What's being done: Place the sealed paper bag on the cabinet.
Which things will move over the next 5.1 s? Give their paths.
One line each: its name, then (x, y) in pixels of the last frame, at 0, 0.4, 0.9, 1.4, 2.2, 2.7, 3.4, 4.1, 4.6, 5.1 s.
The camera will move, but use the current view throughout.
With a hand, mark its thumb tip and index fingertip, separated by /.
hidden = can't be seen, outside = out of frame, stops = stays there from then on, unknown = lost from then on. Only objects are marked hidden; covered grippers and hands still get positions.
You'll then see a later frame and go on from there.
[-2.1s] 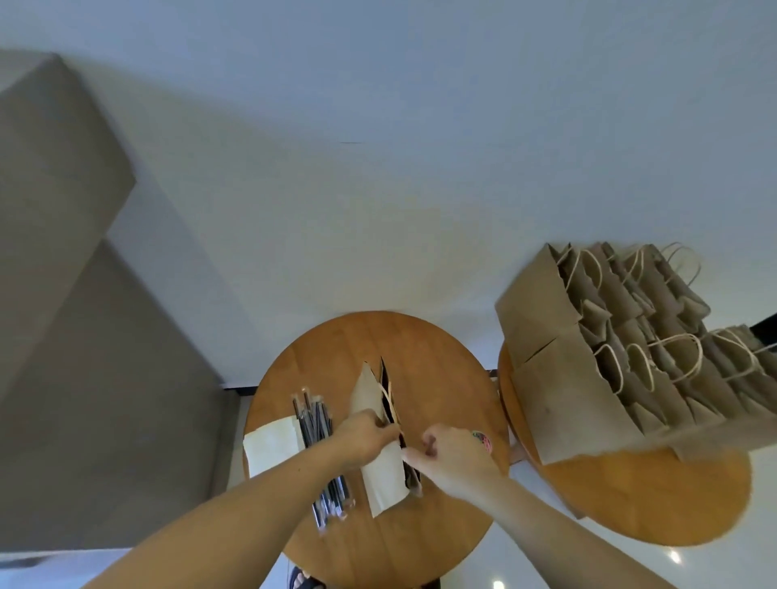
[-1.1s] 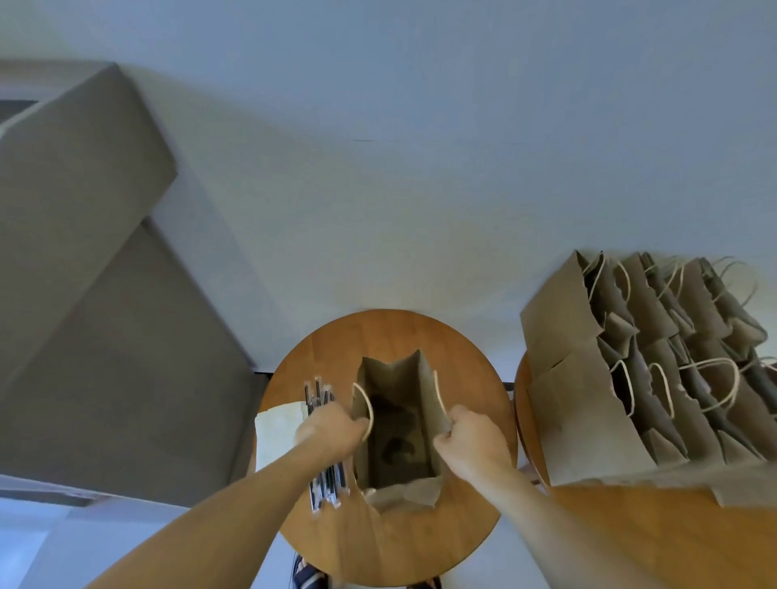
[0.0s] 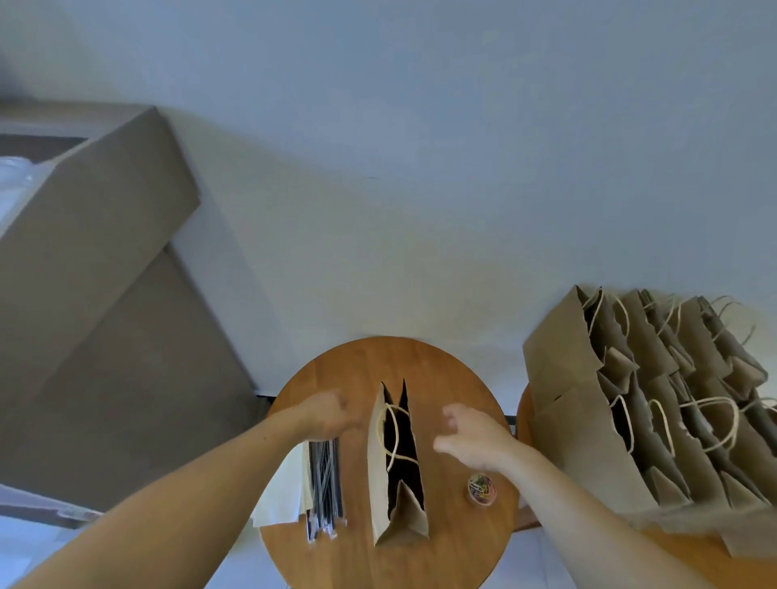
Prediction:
clear lidded water cup: hidden outside outside outside outside (261, 249) (389, 351) (394, 455) (388, 468) (385, 466)
left hand: (365, 420)/(350, 407) (302, 317)/(284, 282) outside outside outside (220, 230)/(215, 193) (396, 469)/(382, 472) (368, 459)/(367, 463) (363, 473)/(357, 467) (362, 477)/(358, 463)
right hand: (433, 442)/(438, 406) (343, 321)/(346, 292) (18, 184)/(35, 152) outside outside (238, 268)/(251, 172) (378, 366)/(392, 302) (405, 489)/(378, 421) (392, 489)/(389, 434) (388, 486)/(385, 440)

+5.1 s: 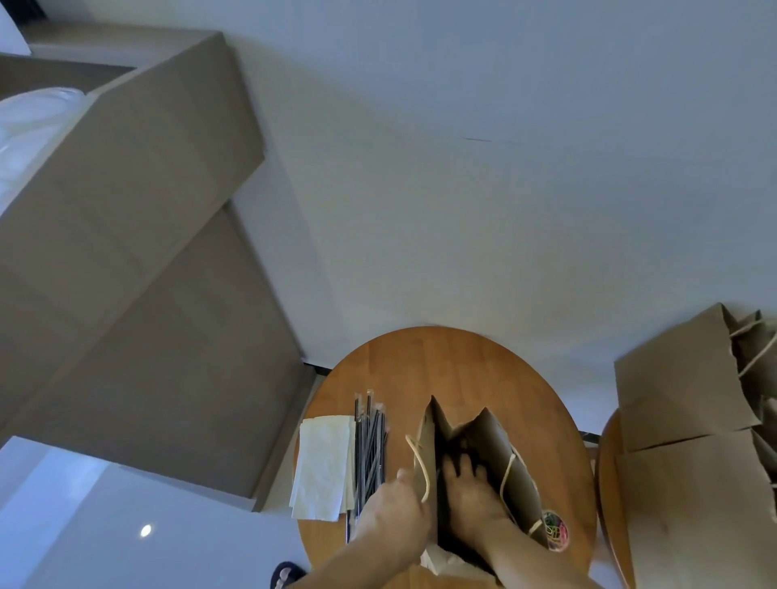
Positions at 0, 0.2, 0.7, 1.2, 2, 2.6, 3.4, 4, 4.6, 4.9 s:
white paper tissue: (323, 466) (323, 466) (323, 466) (312, 459) (319, 462) (324, 469) (326, 444) (349, 386) (415, 358) (508, 311)
wrapped black chopsticks: hidden hidden hidden hidden hidden hidden (384, 468) (354, 390) (417, 355) (509, 314)
left hand: (417, 501)/(413, 481) (415, 490)/(412, 473) (423, 536)/(420, 485) (298, 446)/(299, 440) (295, 448)/(298, 441) (300, 460)/(296, 450) (320, 437)/(320, 440) (345, 387)/(353, 388) (414, 335)/(424, 330) (421, 407)/(414, 363)
right hand: (443, 509)/(443, 452) (440, 506)/(445, 443) (441, 381)/(428, 366) (334, 458)/(338, 458) (343, 471)/(343, 484) (340, 470)/(345, 456) (386, 473)/(389, 465) (348, 395)/(350, 396) (408, 362)/(412, 345) (500, 321)/(505, 316)

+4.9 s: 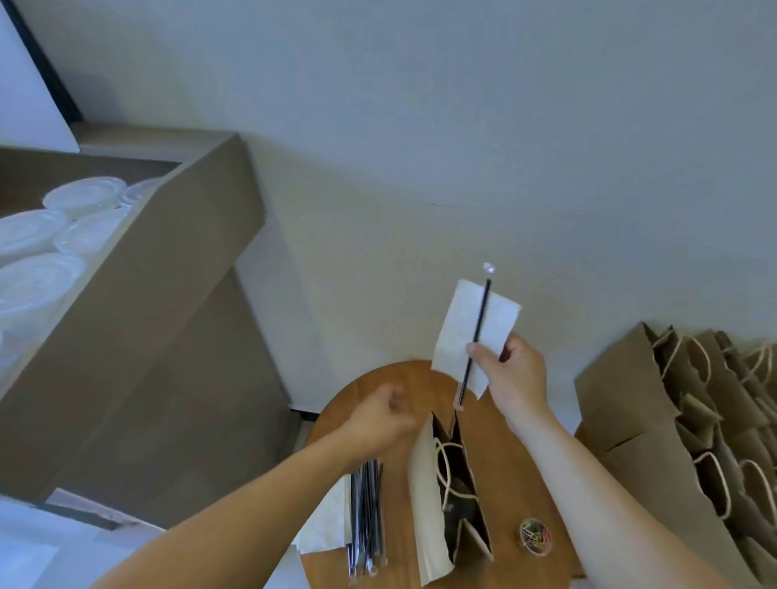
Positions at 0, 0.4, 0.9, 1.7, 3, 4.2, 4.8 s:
brown paper bag: (447, 498) (450, 513) (458, 502) (460, 499) (459, 503) (465, 482) (468, 481)
white paper tissue: (475, 335) (446, 388) (441, 470) (441, 482) hidden hidden hidden
wrapped black chopsticks: (476, 338) (448, 384) (436, 457) (441, 488) hidden hidden hidden
left hand: (413, 421)/(404, 387) (463, 502)/(448, 505) (416, 483)/(425, 508) (433, 488)/(429, 501) (456, 473)/(451, 498) (447, 457)/(439, 475) (449, 458)/(444, 467)
right hand: (469, 344)/(473, 340) (447, 394)/(449, 388) (450, 474)/(445, 473) (438, 466)/(446, 459) (495, 461)/(481, 420) (529, 532)/(526, 529) (524, 529)/(530, 530)

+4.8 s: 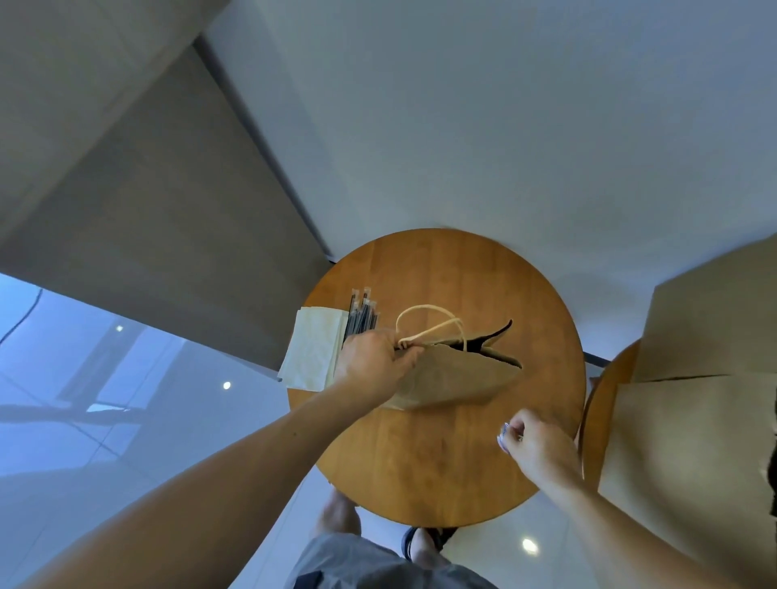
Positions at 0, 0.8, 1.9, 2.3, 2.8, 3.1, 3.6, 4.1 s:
brown paper bag: (449, 370) (425, 383) (423, 382) (425, 379) (424, 381) (422, 384) (427, 386) (431, 377)
left hand: (417, 345)/(410, 353) (422, 338)/(415, 351) (417, 334)/(408, 350) (420, 332)/(407, 351) (412, 333)/(405, 350) (415, 331)/(407, 350) (419, 335)/(412, 346) (389, 363)/(372, 315)
right hand: (502, 430)/(509, 433) (438, 338)/(434, 333) (427, 330)/(430, 328) (435, 325)/(432, 330) (430, 332)/(431, 324) (423, 338)/(431, 333) (426, 342)/(432, 338) (476, 356)/(494, 301)

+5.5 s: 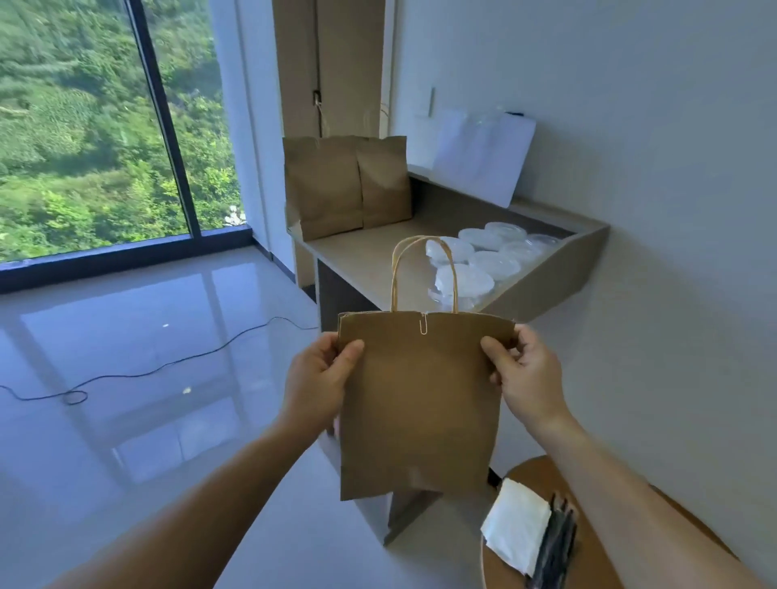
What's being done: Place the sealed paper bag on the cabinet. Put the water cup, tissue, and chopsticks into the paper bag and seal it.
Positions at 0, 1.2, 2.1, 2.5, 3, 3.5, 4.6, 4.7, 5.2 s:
brown paper bag: (420, 401) (381, 185) (392, 192) (405, 192) stops
small paper clip: (424, 324) (390, 142) hidden hidden hidden hidden hidden hidden hidden
left hand: (357, 339)/(362, 345) (360, 150)/(355, 162) (382, 161)/(369, 166) (386, 162)/(396, 140) (449, 195)/(460, 175) (598, 287)/(629, 250) outside outside outside
right hand: (486, 338)/(489, 340) (427, 143)/(424, 149) (430, 149)/(425, 155) (428, 157)/(441, 161) (470, 185)/(492, 181) (617, 286)/(660, 289) outside outside outside

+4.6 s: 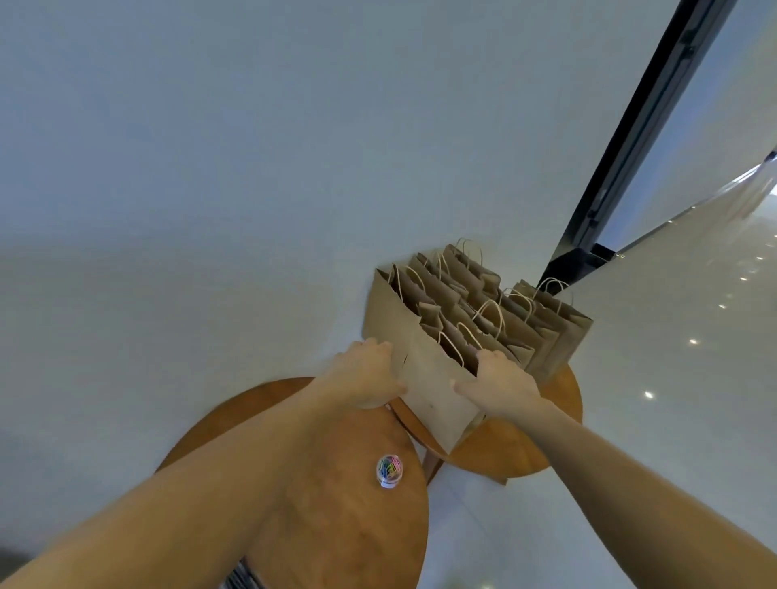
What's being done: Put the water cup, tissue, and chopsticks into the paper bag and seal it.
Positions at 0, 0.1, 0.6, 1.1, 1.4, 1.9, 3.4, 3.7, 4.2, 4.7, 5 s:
brown paper bag: (442, 386) (438, 387) (437, 398) (354, 415) (303, 480) (291, 480) (241, 446) stops
left hand: (402, 381)/(393, 356) (416, 376)/(403, 353) (423, 373)/(408, 359) (329, 413)/(312, 400) (265, 484)/(248, 470) (296, 470)/(271, 496) (53, 441)/outside outside unknown
right hand: (454, 380)/(474, 359) (464, 377)/(483, 359) (477, 365)/(480, 372) (373, 379)/(378, 386) (312, 459)/(314, 470) (282, 467)/(304, 466) (149, 393)/(120, 364) outside unknown

